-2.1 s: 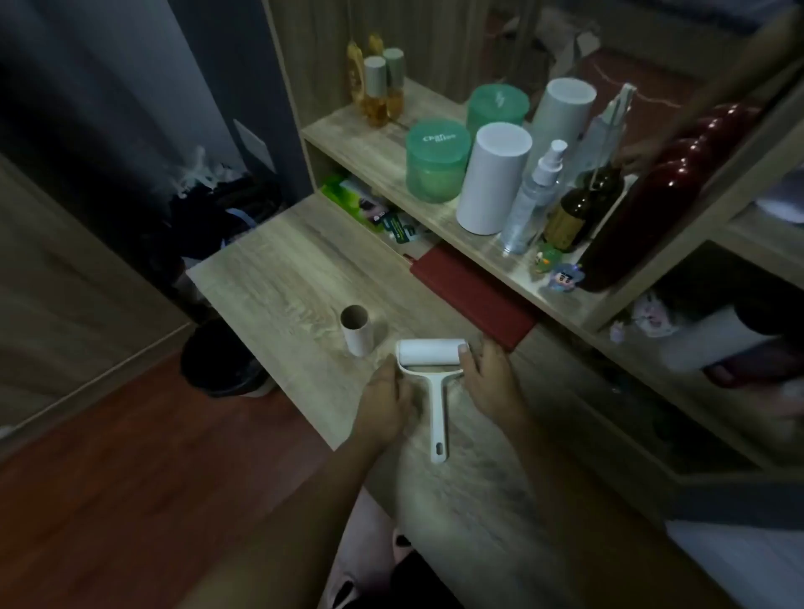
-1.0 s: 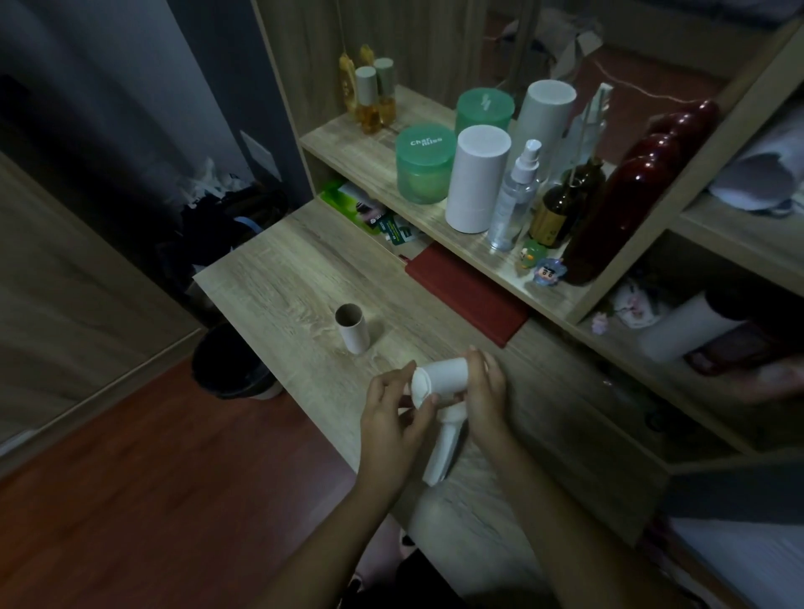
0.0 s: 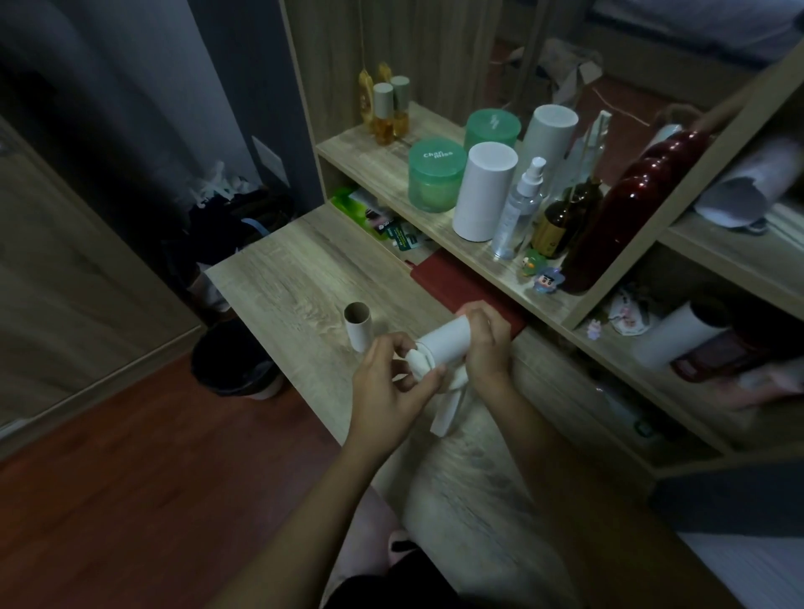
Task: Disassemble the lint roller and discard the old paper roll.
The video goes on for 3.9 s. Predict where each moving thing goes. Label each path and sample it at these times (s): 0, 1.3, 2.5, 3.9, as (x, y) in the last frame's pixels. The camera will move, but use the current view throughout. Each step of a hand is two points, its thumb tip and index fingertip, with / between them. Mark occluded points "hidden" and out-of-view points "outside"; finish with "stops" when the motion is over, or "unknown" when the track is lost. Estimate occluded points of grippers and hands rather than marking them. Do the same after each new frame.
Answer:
white lint roller handle: (455, 388) (453, 392) (451, 393) (471, 421)
old white paper roll: (443, 343) (439, 343) (408, 354) (378, 358)
round white end cap: hidden hidden (442, 331) (400, 338)
left hand: (441, 363)/(417, 351) (436, 356)/(401, 314) (379, 366)/(386, 350) (352, 373)/(361, 369)
right hand: (468, 311)/(455, 318) (467, 311)/(453, 319) (445, 327)/(423, 313) (476, 355)/(461, 343)

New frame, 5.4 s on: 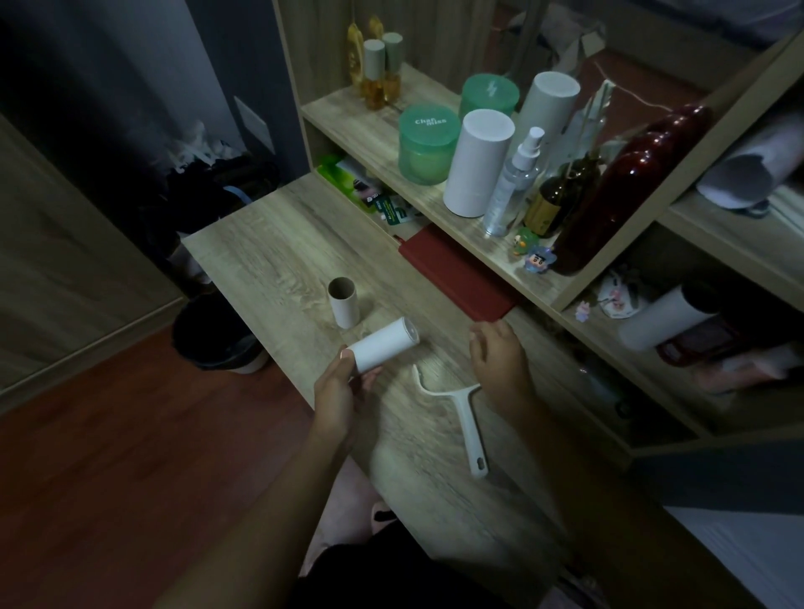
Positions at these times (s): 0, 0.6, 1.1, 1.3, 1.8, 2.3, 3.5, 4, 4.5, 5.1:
old white paper roll: (382, 345) (377, 352) (377, 352) (374, 349) (326, 351) (335, 350) (400, 324) (403, 320) (424, 329) (310, 312)
round white end cap: (411, 330) (408, 340) (408, 340) (406, 334) (380, 389) stops
round white end cap: hidden hidden hidden hidden hidden hidden (384, 336) (368, 333) (361, 368) (358, 365)
left hand: (350, 351)/(357, 343) (347, 355)/(357, 344) (345, 353)/(357, 342) (342, 353)/(354, 341) (291, 361)/(299, 351) (299, 354)/(298, 341) (390, 345)/(381, 311) (370, 340)/(359, 309) (361, 382)/(363, 354) (242, 344)/(247, 335)
right hand: (471, 333)/(467, 325) (403, 346)/(402, 319) (405, 348)/(405, 324) (405, 341)/(405, 319) (377, 396)/(372, 375) (379, 385)/(395, 335) (410, 338)/(397, 302) (410, 336)/(404, 298) (435, 341)/(423, 310) (290, 329)/(292, 285)

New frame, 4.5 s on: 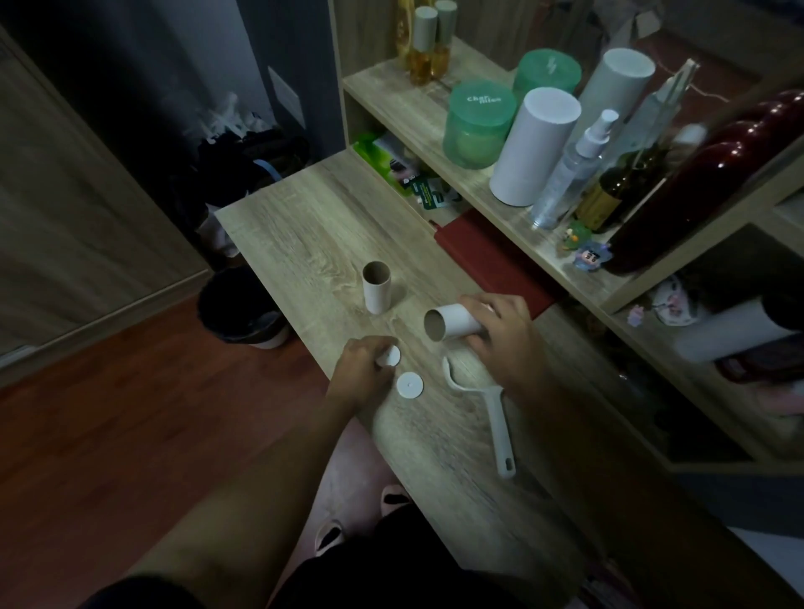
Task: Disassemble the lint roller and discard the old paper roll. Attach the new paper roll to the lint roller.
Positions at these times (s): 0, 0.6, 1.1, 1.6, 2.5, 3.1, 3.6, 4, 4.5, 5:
old white paper roll: (457, 320) (347, 296) (209, 324) (257, 332) stops
left hand: (390, 371)/(392, 342) (274, 324)/(278, 314) (128, 284)/(125, 278) (201, 293)/(190, 293) (209, 291)/(198, 293) (105, 211)/(103, 212) (93, 226)/(98, 229) (261, 300)/(257, 295) (380, 356)/(378, 338) (393, 360)/(377, 356)
right hand: (471, 335)/(462, 301) (326, 312)/(330, 267) (147, 319)/(169, 304) (215, 315)/(241, 320) (235, 302)/(248, 295) (134, 197)/(154, 187) (149, 175)/(167, 153) (332, 227)/(324, 203) (384, 296)/(365, 267) (393, 294)/(380, 263)

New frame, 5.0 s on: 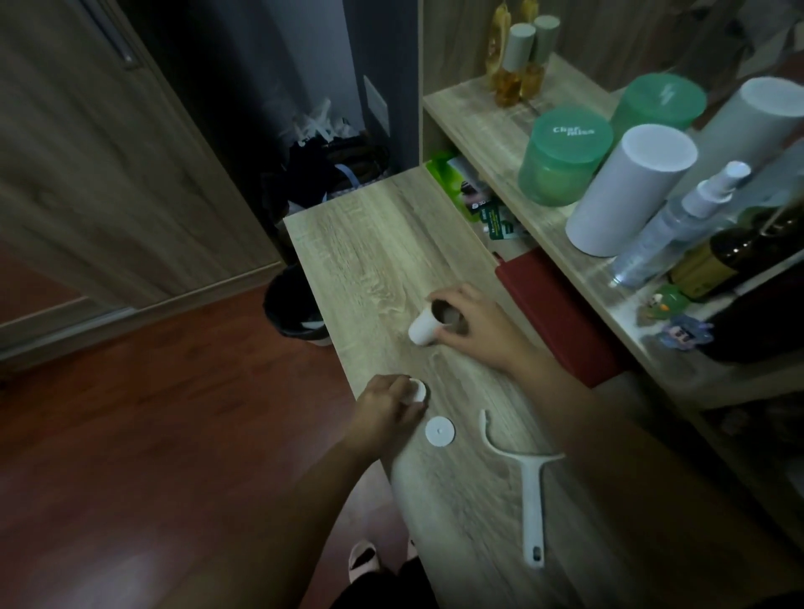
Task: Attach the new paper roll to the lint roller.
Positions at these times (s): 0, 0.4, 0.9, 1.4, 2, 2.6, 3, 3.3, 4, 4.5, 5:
new white paper roll: (430, 323) (458, 369) (471, 386) (502, 416) (480, 413) (478, 427) (439, 396) (419, 394) (394, 367) (419, 367) (415, 367)
round white end cap: (440, 431) (440, 431) (440, 431) (440, 431) (440, 431) (440, 431) (440, 431) (440, 431) (448, 414) (458, 394) (448, 394)
round white end cap: (415, 390) (400, 361) (389, 413) (474, 541) (417, 545) (420, 552) (387, 416) (352, 398) (328, 370) hidden hidden
left hand: (424, 404)/(409, 393) (404, 366)/(398, 346) (420, 417)/(411, 381) (487, 496)/(477, 448) (441, 507)/(437, 456) (449, 505)/(455, 459) (430, 429)/(409, 411) (387, 380)/(376, 379) (350, 357)/(351, 362) (377, 351)/(373, 368) (380, 356)/(389, 360)
right hand: (435, 334)/(427, 298) (471, 405)/(492, 373) (473, 428)/(505, 385) (457, 441)/(474, 386) (460, 443)/(465, 389) (470, 442)/(473, 388) (445, 426)/(459, 369) (470, 435)/(468, 370) (443, 402)/(451, 376) (445, 424)/(466, 371) (430, 436)/(448, 368)

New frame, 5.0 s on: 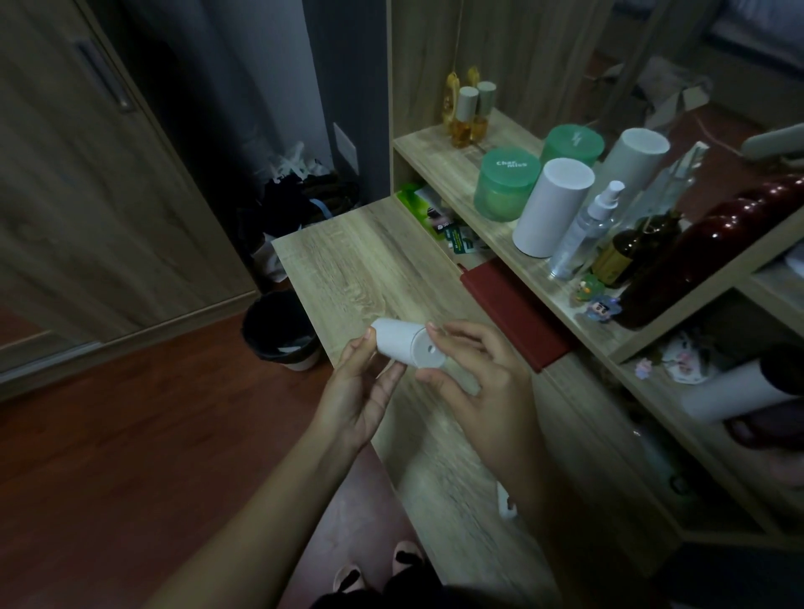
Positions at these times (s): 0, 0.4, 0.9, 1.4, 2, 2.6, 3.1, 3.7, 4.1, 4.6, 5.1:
white lint roller handle: (504, 497) (504, 497) (504, 497) (504, 497) (504, 497) (511, 437) (538, 406) (539, 408) (533, 406) stops
new white paper roll: (402, 342) (401, 342) (410, 348) (426, 346) (452, 360) (428, 361) (421, 361) (438, 367) (445, 367) stops
round white end cap: (431, 349) (435, 352) (440, 358) (446, 374) (472, 371) (448, 372) (430, 385) (438, 407) (438, 408) (430, 404) (435, 408)
left hand: (375, 329)/(382, 334) (376, 332)/(377, 341) (386, 331)/(395, 337) (429, 333)/(410, 320) (466, 351)/(461, 354) (442, 358)/(427, 349) (434, 366)/(416, 333) (449, 385)/(439, 327) (458, 392)/(459, 325) (457, 367)/(464, 324) (468, 349)/(464, 319)
right hand: (421, 367)/(431, 320) (433, 352)/(426, 326) (429, 351)/(435, 333) (458, 370)/(472, 341) (479, 370)/(488, 357) (508, 413)/(529, 438) (500, 361)/(502, 383) (489, 356)/(506, 388) (487, 363)/(496, 380) (484, 351)/(485, 356) (490, 347)/(487, 348)

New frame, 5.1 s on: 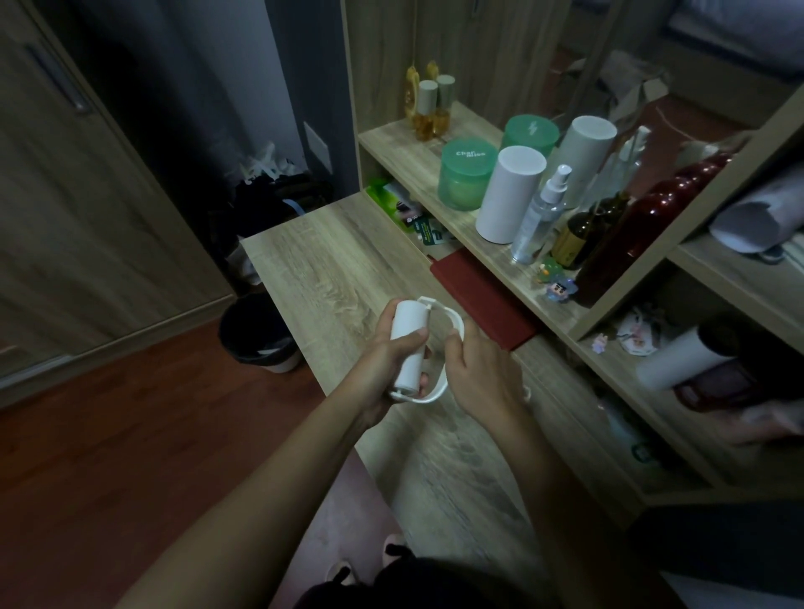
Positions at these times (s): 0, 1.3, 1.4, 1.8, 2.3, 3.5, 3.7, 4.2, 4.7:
white lint roller handle: (450, 359) (421, 394) (420, 394) (421, 384) (425, 382) (407, 334) (319, 307) outside outside
new white paper roll: (408, 345) (388, 350) (387, 349) (393, 342) (381, 346) (371, 298) (283, 272) (12, 135) (2, 29)
round white end cap: (402, 392) hidden hidden hidden hidden hidden hidden outside outside
round white end cap: hidden (400, 316) (399, 315) (403, 306) (395, 313) (399, 262) (313, 238) (54, 115) (31, 18)
left hand: (430, 333)/(426, 304) (412, 369)/(399, 314) (411, 369)/(399, 314) (420, 358)/(397, 289) (413, 358)/(387, 315) (367, 317)/(361, 292) (275, 289)/(261, 257) outside outside
right hand: (452, 329)/(450, 332) (430, 319)/(420, 328) (429, 319)/(419, 326) (429, 308)/(413, 322) (440, 358)/(435, 398) (419, 327)/(411, 353) (339, 304)/(332, 325) (45, 162)/(43, 211) (19, 69)/(17, 76)

